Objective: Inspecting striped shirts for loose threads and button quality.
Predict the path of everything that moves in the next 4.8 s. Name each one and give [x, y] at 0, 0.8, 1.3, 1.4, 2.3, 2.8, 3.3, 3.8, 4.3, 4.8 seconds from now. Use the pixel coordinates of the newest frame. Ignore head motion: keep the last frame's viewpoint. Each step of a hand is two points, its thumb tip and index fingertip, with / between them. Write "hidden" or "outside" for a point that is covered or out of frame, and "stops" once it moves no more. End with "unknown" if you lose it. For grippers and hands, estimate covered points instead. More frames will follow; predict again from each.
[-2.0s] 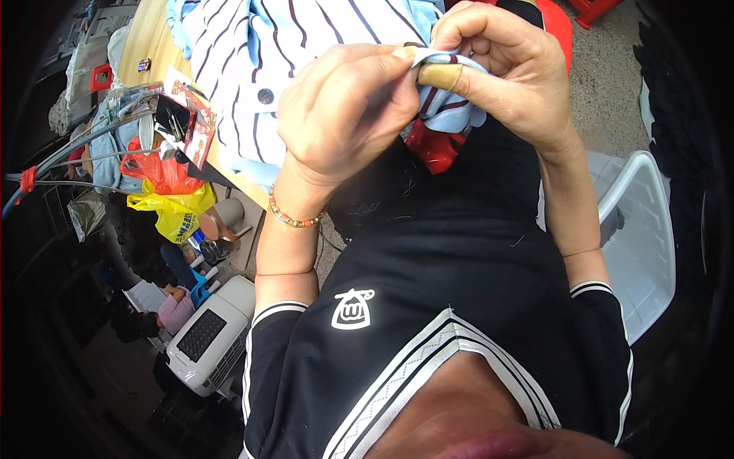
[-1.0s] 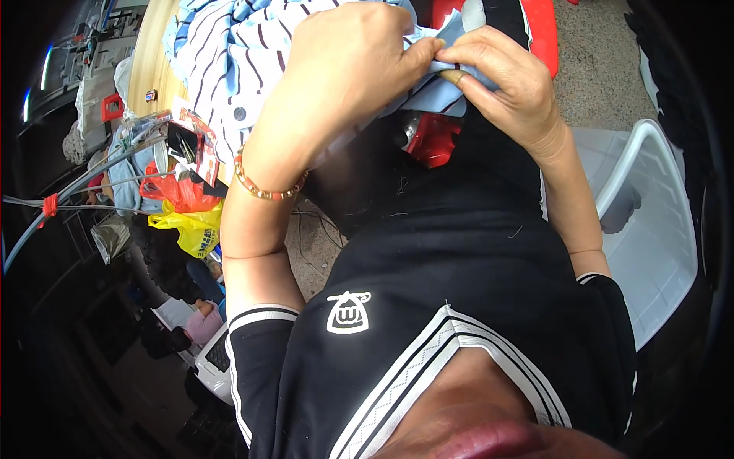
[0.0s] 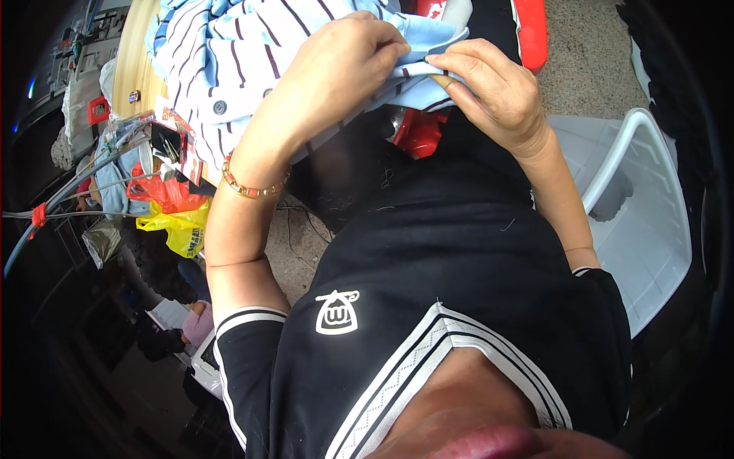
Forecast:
light blue striped shirt: [264, 57] [259, 59] [257, 55] [252, 55] [250, 55] [254, 54] [253, 49] [253, 45] [248, 38] [257, 47]
left hand: [401, 53]/[391, 45] [398, 34]/[404, 38] [409, 57]/[401, 37] [406, 56]/[400, 33] [402, 74]/[402, 49] [397, 82]/[401, 63] [385, 70]/[399, 56] [383, 45]/[381, 26] [388, 61]/[383, 39] [379, 50]/[377, 32]
right hand: [446, 77]/[438, 62] [436, 59]/[427, 51] [426, 48]/[418, 19] [430, 47]/[418, 12] [429, 81]/[427, 41] [423, 84]/[421, 48] [432, 85]/[437, 61] [431, 52]/[431, 33] [428, 52]/[424, 28] [422, 56]/[417, 35]

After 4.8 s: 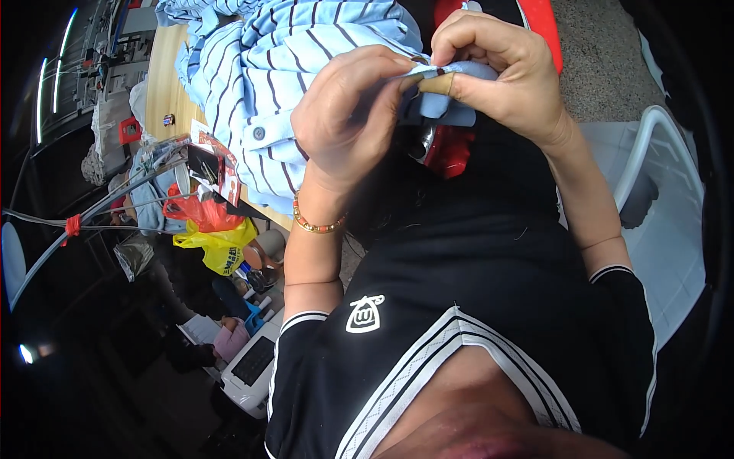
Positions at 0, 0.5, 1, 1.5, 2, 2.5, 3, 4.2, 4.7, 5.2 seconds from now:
light blue striped shirt: [292, 80] [292, 78] [317, 81] [323, 88] [300, 92] [291, 55] [291, 55] hidden hidden hidden
light blue striped shirt: outside outside outside outside outside [182, 200] [192, 238] [210, 259] [204, 237] [214, 219]
left hand: [403, 79]/[400, 64] [406, 76]/[410, 60] [282, 136]/[260, 119] outside [112, 60]/[111, 54] [271, 216]/[264, 186] [209, 95]/[205, 82] [248, 136]/[238, 126] [234, 141]/[242, 131] [227, 150]/[238, 139]
right hand: [443, 82]/[436, 63] [445, 67]/[438, 49] [508, 108]/[492, 90] [490, 102]/[481, 87] [469, 78]/[451, 57] [389, 187]/[324, 49] [431, 150]/[408, 118] [291, 174]/[263, 164] [266, 150]/[245, 150] [266, 152]/[236, 161]

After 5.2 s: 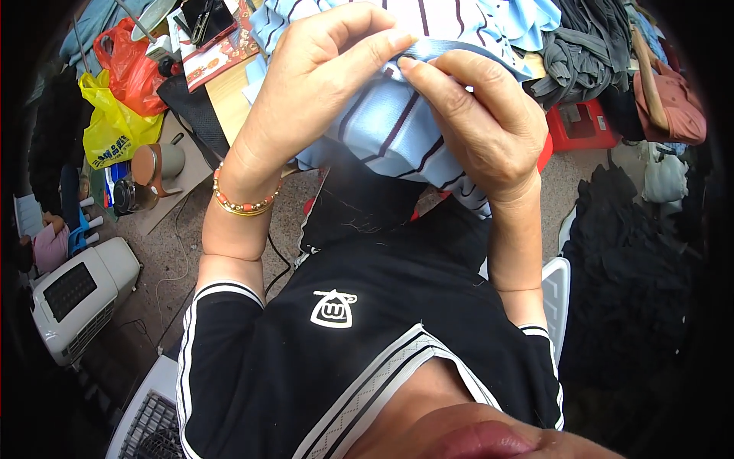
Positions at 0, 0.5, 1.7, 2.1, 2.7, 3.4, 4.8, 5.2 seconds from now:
light blue striped shirt: [390, 98] [380, 35] [402, 91] [394, 90] [402, 98] [393, 107] stops
left hand: [394, 41]/[400, 46] [399, 99]/[398, 62] [398, 71]/[408, 44] [393, 66]/[400, 42] [404, 67]/[406, 43] [388, 74]/[398, 46] [401, 69]/[404, 44] [397, 70]/[404, 55]
right hand: [427, 96]/[417, 69] [433, 87]/[423, 64] [439, 65]/[460, 54] [433, 73]/[431, 46] [442, 81]/[439, 62] [421, 105]/[424, 82] [431, 84]/[423, 60] [432, 86]/[421, 62]

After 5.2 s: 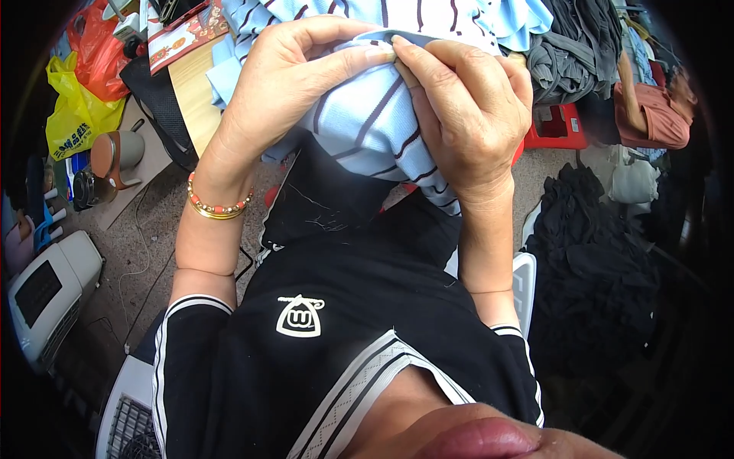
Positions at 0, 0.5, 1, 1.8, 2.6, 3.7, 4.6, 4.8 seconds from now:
light blue striped shirt: [369, 98] [366, 95] [362, 89] [367, 90] [379, 91] [377, 96] [396, 90] [387, 89]
left hand: [381, 56]/[389, 41] [368, 52]/[382, 35] [355, 34]/[370, 34] [363, 43]/[372, 37] [381, 54]/[382, 29] [368, 67]/[365, 52] [360, 61]/[357, 46] [354, 67]/[355, 36]
right hand: [417, 77]/[409, 49] [411, 72]/[401, 53] [404, 73]/[397, 56] [404, 79]/[396, 50] [400, 54]/[413, 11] [401, 72]/[412, 52] [435, 124]/[452, 88] [429, 122]/[446, 80]

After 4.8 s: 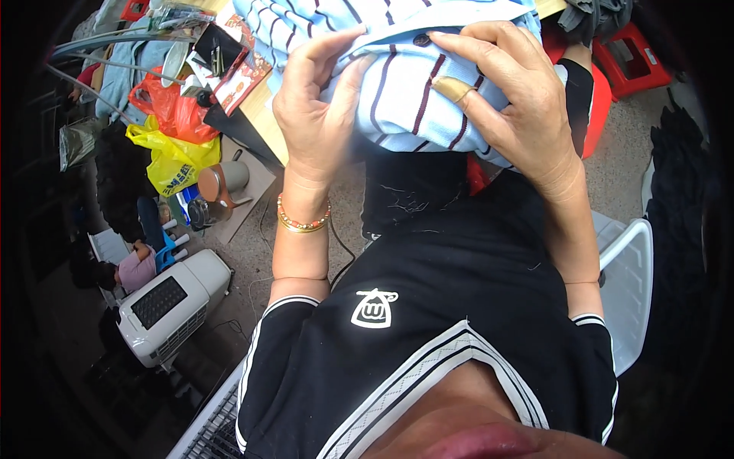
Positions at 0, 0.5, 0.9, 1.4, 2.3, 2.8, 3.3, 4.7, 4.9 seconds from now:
light blue striped shirt: [396, 69] [389, 69] [396, 60] [413, 63] [414, 59] [411, 60] [413, 57] [421, 71] [421, 70]
left hand: [365, 61]/[348, 37] [352, 64]/[353, 58] [371, 50]/[355, 25] [413, 30]/[414, 14] [419, 7]/[426, 9] [419, 11]/[425, 12] [418, 13]/[424, 10] [418, 52]/[417, 30] [416, 51]/[417, 29]
right hand: [451, 83]/[436, 37] [430, 68]/[429, 41] [433, 56]/[427, 35] [447, 53]/[442, 32] [455, 46]/[451, 26] [465, 56]/[448, 23] [465, 50]/[447, 21] [448, 61]/[453, 29] [446, 58]/[454, 34]

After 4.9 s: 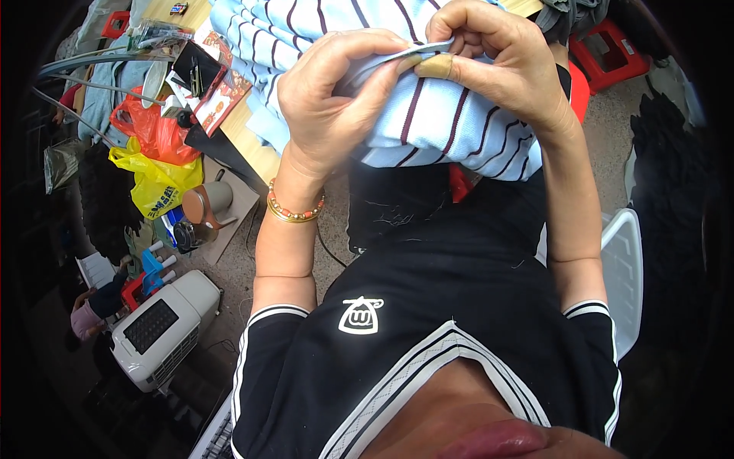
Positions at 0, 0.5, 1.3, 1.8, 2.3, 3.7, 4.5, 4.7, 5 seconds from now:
light blue striped shirt: [401, 86] [379, 44] [443, 65] [426, 79] [432, 86] [406, 63] [407, 41] [410, 40] [405, 59]
left hand: [396, 66]/[396, 44] [403, 69]/[390, 59] [467, 79]/[454, 40] [454, 44]/[445, 46] [454, 42]/[446, 48] [452, 80]/[455, 57] [443, 79]/[453, 66] [440, 80]/[456, 70] [399, 95]/[437, 88]
right hand: [426, 72]/[433, 47] [438, 78]/[426, 54] [475, 109]/[482, 78] [474, 100]/[474, 83] [482, 86]/[485, 73] [481, 85]/[488, 52] [462, 79]/[474, 60] [475, 104]/[478, 74] [466, 104]/[470, 53]

